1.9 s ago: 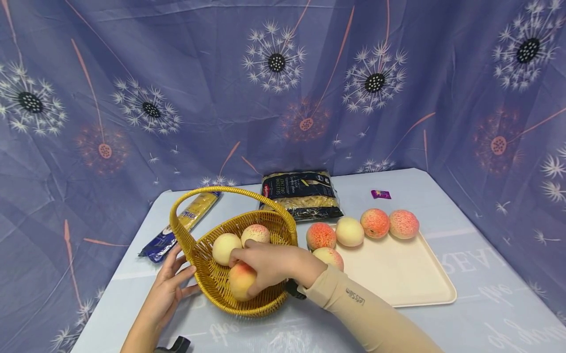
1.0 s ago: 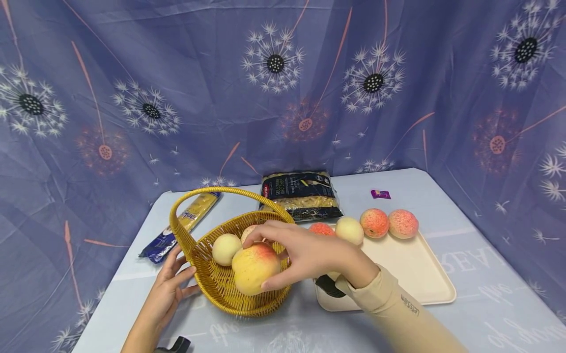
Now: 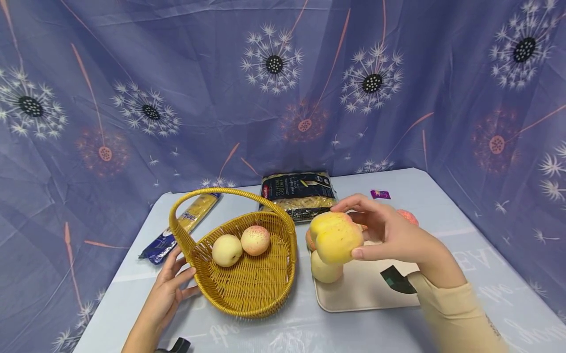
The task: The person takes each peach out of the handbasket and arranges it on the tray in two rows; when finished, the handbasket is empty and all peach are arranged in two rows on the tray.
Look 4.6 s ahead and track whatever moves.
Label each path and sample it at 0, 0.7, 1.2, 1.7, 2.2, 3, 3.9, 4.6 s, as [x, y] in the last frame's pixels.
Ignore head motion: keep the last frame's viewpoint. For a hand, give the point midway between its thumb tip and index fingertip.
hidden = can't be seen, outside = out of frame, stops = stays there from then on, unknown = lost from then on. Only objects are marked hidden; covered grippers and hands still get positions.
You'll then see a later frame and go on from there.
yellow-orange peach: [336, 237] [367, 234] [366, 247] [362, 257] [359, 261] stops
right hand: [345, 234] [373, 233] [367, 247] [360, 257] [355, 262] [357, 263] [359, 261] [333, 262]

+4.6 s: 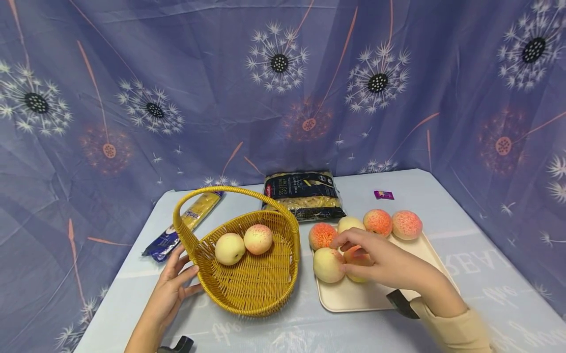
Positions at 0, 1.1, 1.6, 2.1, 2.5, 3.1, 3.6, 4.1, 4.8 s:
pale pink-speckled peach: [230, 249] [230, 249] [230, 249] [229, 250] [229, 250] [229, 251] [225, 262] stops
right hand: [337, 262] [242, 273] [223, 254] [217, 241] [215, 240] [214, 246] [215, 260] [216, 263] [217, 265]

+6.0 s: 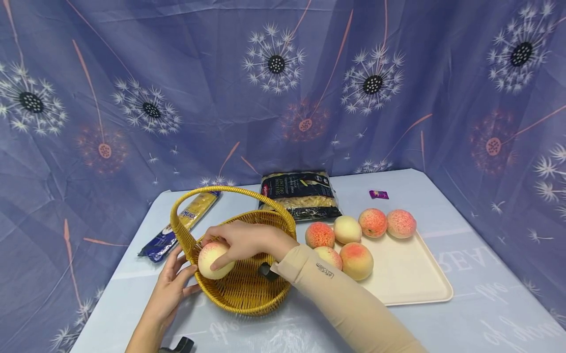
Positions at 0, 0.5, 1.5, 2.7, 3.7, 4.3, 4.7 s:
pale pink-speckled peach: [216, 260] [215, 257] [272, 240] [365, 216] [389, 234] [389, 246] [387, 249]
right hand: [205, 261] [204, 257] [265, 242] [366, 213] [393, 232] [393, 246] [389, 249]

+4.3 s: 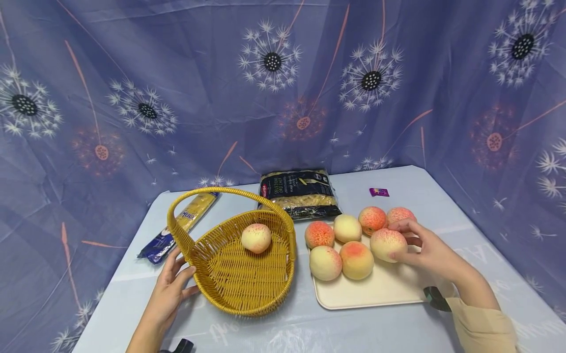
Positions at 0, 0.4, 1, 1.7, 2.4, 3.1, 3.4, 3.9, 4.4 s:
right hand: [393, 245] [389, 248] [391, 251] [387, 253] [386, 254] [374, 238] [346, 244] [277, 271] [233, 258]

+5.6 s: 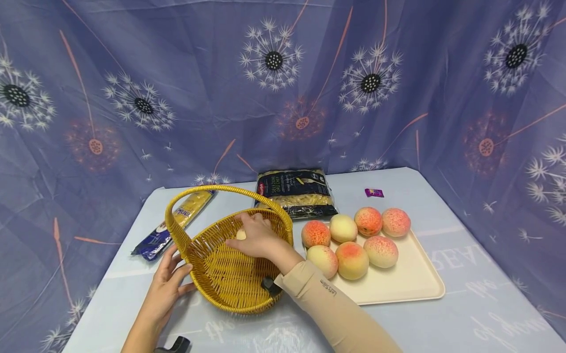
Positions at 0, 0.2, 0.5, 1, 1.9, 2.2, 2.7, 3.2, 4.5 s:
pale red-speckled peach: [248, 236] [247, 236] [243, 238] [237, 248] [234, 251] [230, 247] [221, 245] [227, 241] [321, 214]
right hand: [228, 230] [227, 233] [231, 235] [228, 244] [222, 248] [217, 245] [209, 244] [214, 243] [319, 212]

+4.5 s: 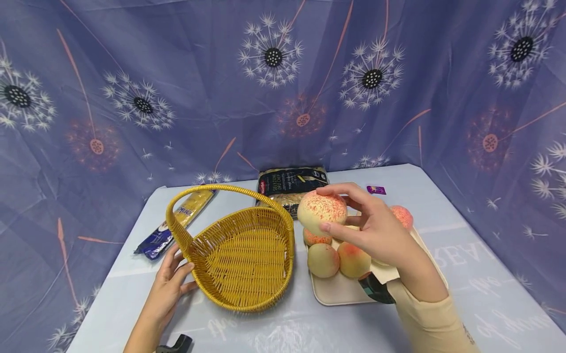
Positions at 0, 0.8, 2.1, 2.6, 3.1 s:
pale red-speckled peach: [322, 213] [391, 215] [421, 242] [418, 244] [415, 245]
right hand: [320, 211] [392, 210] [422, 240] [419, 242] [414, 244]

